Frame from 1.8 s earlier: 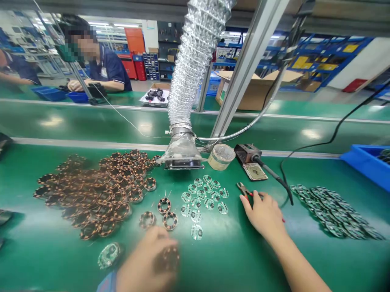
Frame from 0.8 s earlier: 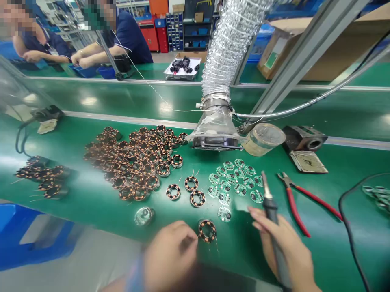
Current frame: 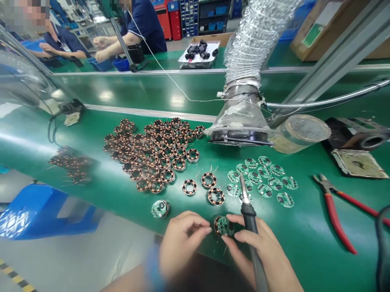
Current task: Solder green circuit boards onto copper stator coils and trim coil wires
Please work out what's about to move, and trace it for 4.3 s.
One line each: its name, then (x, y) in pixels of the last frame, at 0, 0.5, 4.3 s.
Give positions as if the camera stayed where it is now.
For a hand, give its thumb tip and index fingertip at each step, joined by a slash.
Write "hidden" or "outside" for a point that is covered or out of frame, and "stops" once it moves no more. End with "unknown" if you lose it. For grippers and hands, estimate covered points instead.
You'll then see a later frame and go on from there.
left hand: (208, 228)/(211, 230) (212, 231)/(219, 223) (212, 228)/(214, 225)
right hand: (234, 239)/(236, 240) (230, 236)/(228, 233) unknown

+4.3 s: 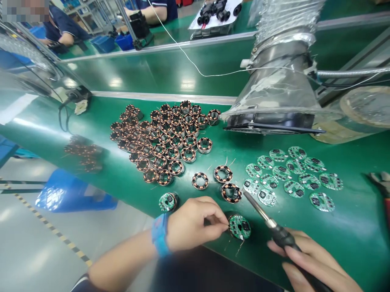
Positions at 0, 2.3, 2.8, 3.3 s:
left hand: (226, 229)/(228, 226) (229, 217)/(223, 220) (227, 219)/(223, 220) (228, 220)/(224, 220)

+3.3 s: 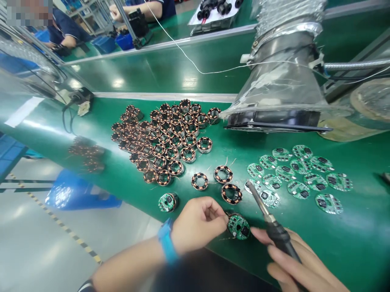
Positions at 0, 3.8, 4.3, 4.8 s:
left hand: (228, 221)/(224, 221) (230, 221)/(232, 225) stops

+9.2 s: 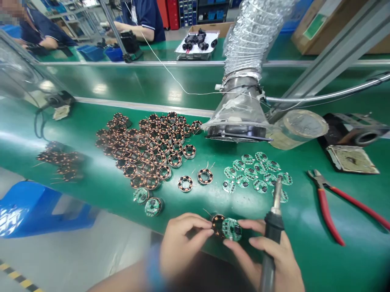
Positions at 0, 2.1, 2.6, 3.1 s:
round green circuit board: (232, 230) (221, 223) stops

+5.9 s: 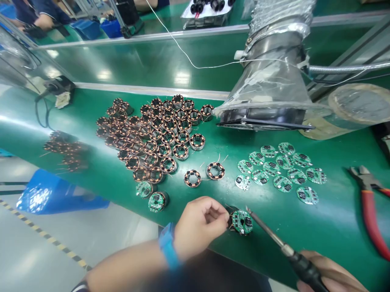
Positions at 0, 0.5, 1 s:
soldering iron: hidden (283, 221) (282, 210)
copper stator coil: (235, 220) (238, 217) (246, 217)
round green circuit board: (242, 221) (245, 221) (249, 215)
left hand: (227, 218)/(226, 220) (232, 209)/(233, 209) (241, 224)/(247, 215)

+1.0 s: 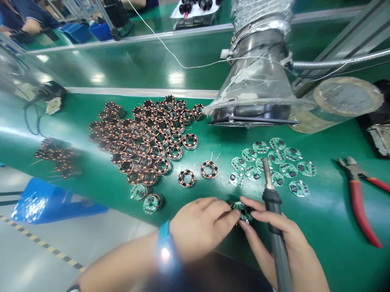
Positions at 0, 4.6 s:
left hand: (234, 221)/(240, 212) (229, 215)/(235, 216)

